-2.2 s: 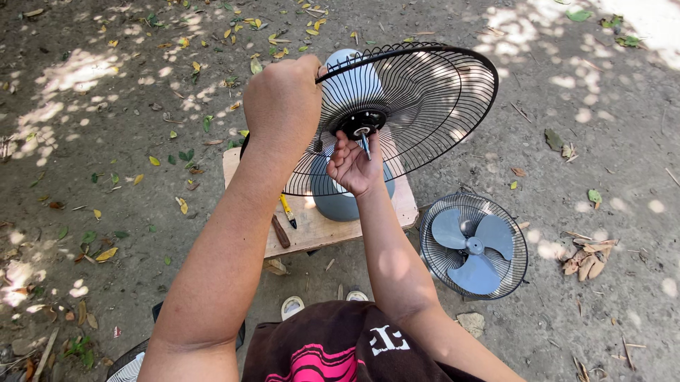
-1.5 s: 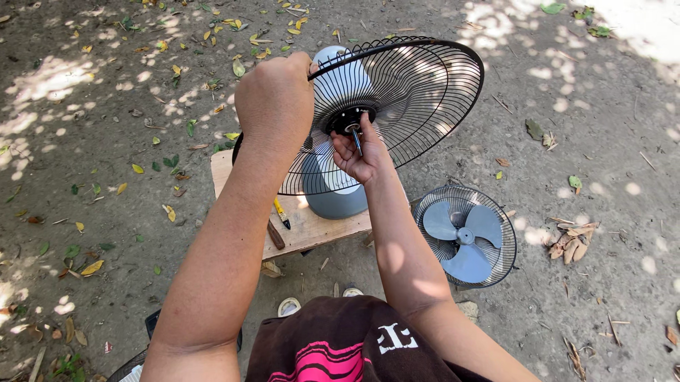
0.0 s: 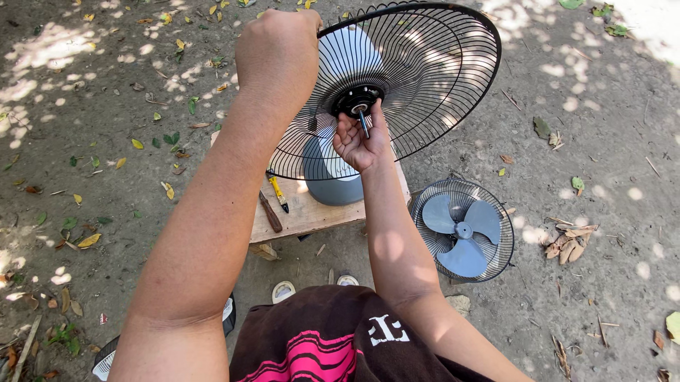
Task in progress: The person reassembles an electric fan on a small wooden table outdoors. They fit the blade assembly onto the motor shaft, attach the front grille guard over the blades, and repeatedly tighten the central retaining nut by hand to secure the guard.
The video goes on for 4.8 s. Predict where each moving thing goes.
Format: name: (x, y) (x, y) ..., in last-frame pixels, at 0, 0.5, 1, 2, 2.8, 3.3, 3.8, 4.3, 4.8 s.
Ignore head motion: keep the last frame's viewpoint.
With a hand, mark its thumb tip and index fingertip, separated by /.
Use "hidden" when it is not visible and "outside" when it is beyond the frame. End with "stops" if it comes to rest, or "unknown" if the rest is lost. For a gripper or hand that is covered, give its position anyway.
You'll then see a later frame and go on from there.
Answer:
black wire rear fan grille: (372, 92) (371, 92) (372, 92) (372, 98) (372, 108) (369, 105) (370, 82) (376, 92) (375, 98)
left hand: (303, 30)/(307, 31) (305, 31)/(310, 32) (307, 31)/(313, 27) (306, 43)/(313, 35) (318, 43)/(320, 44) (305, 38)/(312, 37) (299, 48)/(301, 32) (300, 51)/(302, 35) (302, 47)/(304, 38)
right hand: (382, 100)/(350, 114) (371, 94)/(358, 110) (395, 109)/(353, 119) (376, 104)/(345, 117) (398, 123)/(360, 137) (368, 116)/(336, 118) (362, 113)/(337, 116) (372, 107)/(345, 116) (369, 100)/(362, 112)

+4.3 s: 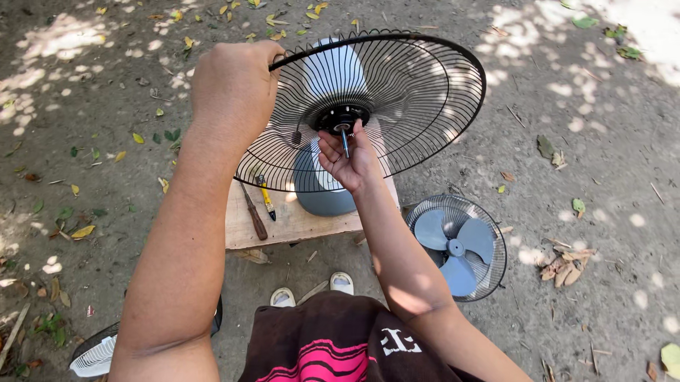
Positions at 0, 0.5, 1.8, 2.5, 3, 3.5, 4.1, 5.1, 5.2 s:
left hand: (278, 67)/(281, 51) (280, 63)/(283, 54) (283, 67)/(285, 56) (279, 64)/(287, 55) (280, 62)/(287, 53) (279, 58)/(288, 51) (286, 56)/(297, 50) (294, 38)/(299, 29) (295, 38)/(302, 28)
right hand: (362, 122)/(335, 129) (357, 115)/(350, 126) (366, 120)/(339, 129) (367, 117)/(345, 129) (364, 129)/(330, 131) (368, 122)/(339, 130) (366, 119)/(347, 129) (373, 120)/(351, 126) (376, 126)/(343, 135)

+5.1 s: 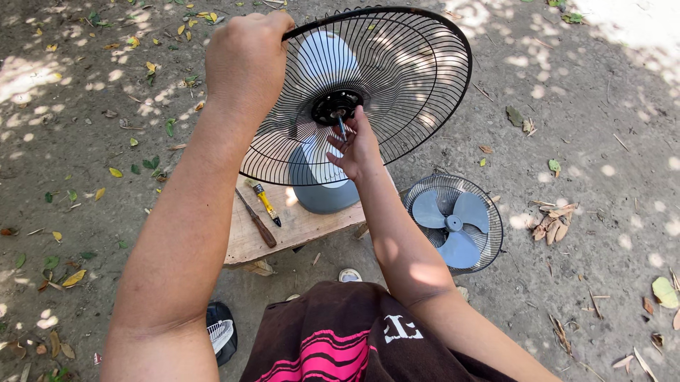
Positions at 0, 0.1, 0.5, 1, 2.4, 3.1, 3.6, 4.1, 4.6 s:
right hand: (360, 108)/(339, 118) (364, 114)/(333, 128) (356, 111)/(322, 123) (349, 104)/(329, 118) (356, 111)/(319, 127) (335, 107)/(337, 119) (360, 109)/(329, 127) (354, 106)/(324, 125) (334, 108)/(340, 118)

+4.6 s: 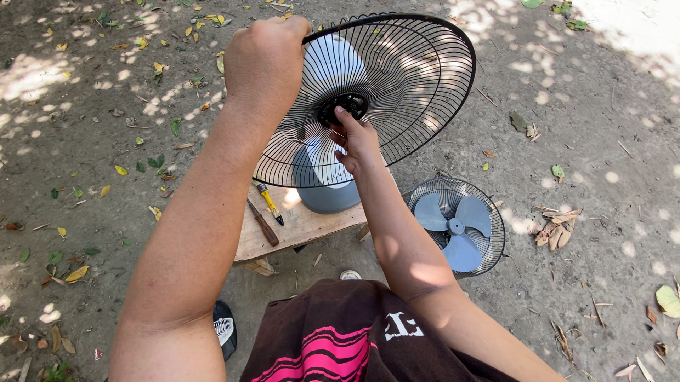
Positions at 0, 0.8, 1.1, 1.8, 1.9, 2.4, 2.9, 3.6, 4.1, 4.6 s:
black wire rear fan grille: (356, 102) (359, 101) (355, 101) (352, 100) (353, 101) (346, 101) (321, 97) (314, 94) stops
black plastic retaining nut: (344, 112) (347, 114) (344, 114) (343, 111) (343, 113) (340, 107) (340, 107) (325, 101) (326, 107) (320, 125)
left hand: (298, 36)/(301, 32) (301, 32)/(306, 29) (297, 34)/(302, 29) (291, 30)/(298, 30) (292, 31)/(297, 34) (287, 31)/(296, 24) (283, 84)/(248, 79) (331, 97)/(305, 102) (308, 97)/(318, 107) (297, 120)/(313, 126)
right hand: (338, 109)/(344, 119) (368, 110)/(337, 128) (359, 105)/(332, 125) (338, 108)/(348, 122) (341, 114)/(358, 124) (444, 74)/(458, 44) (426, 71)/(420, 67) (422, 71)/(416, 65) stops

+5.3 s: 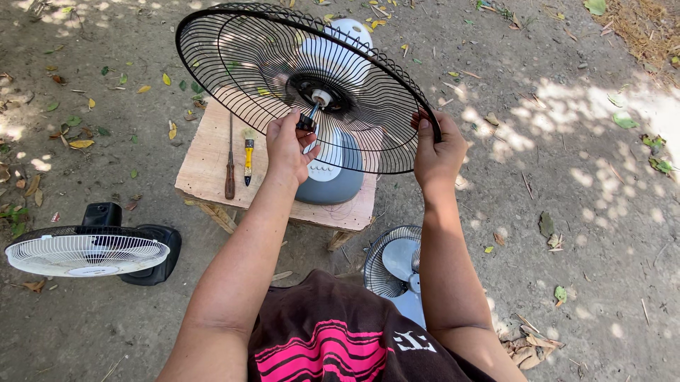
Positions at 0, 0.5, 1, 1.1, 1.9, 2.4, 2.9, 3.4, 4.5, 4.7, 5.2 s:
black wire rear fan grille: (310, 89) (311, 93) (304, 93) (309, 91) (316, 93) (311, 96) (305, 115) (315, 157) (382, 246) (374, 228) (345, 155)
black plastic retaining nut: (305, 124) (293, 135) (303, 124) (303, 126) (305, 141) (305, 145) (282, 160) (284, 225) (387, 296) (398, 297) (398, 297)
left hand: (295, 110)/(292, 120) (279, 120)/(288, 128) (296, 117)/(302, 112) (297, 117)/(302, 112) (296, 127)/(305, 126) (302, 124)/(304, 127) (276, 139)/(280, 141) (283, 203)/(300, 210) (392, 300)/(380, 280) (377, 301)/(369, 281) (215, 215)/(237, 197)
right hand: (425, 119)/(421, 113) (424, 122)/(418, 117) (423, 120)/(420, 112) (427, 125)/(424, 117) (415, 147)/(411, 142) (413, 152)/(404, 148) (412, 170)/(405, 166) (413, 230)/(408, 224) (465, 271)/(462, 266) (466, 272)/(459, 265) (457, 232)/(449, 226)

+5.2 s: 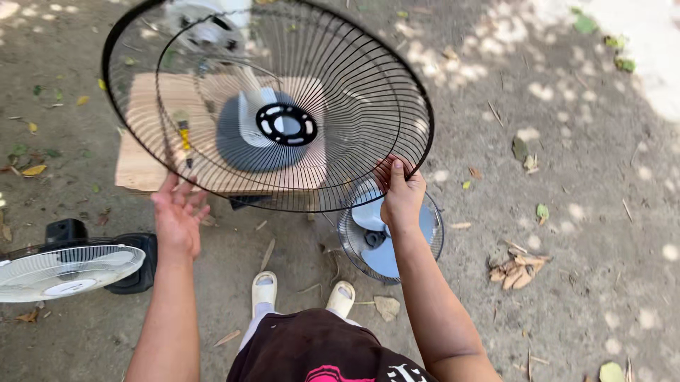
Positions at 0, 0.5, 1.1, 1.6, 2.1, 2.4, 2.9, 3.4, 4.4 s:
black wire rear fan grille: (273, 108) (229, 100) (428, 247) (396, 241) (391, 232) (393, 229) (396, 222) stops
grey power cord: (255, 70) (255, 70) (255, 70) (255, 70) (255, 70) (255, 70) (255, 70) (255, 70) (232, 58)
left hand: (154, 195)/(176, 174) (64, 117)/(87, 116) (320, 194)/(317, 164) (366, 246)/(360, 235) (367, 259)/(360, 249) (374, 252)/(367, 242) (298, 189)/(314, 195) (228, 203)/(225, 160) (207, 74)/(200, 61)
right hand: (399, 159)/(391, 156) (361, 173)/(358, 157) (511, 338)/(502, 323) (437, 288)/(434, 286) (418, 280)/(415, 280) (420, 278)/(436, 286) (349, 215)/(365, 192) (263, 178)/(249, 174) (263, 64)/(261, 46)

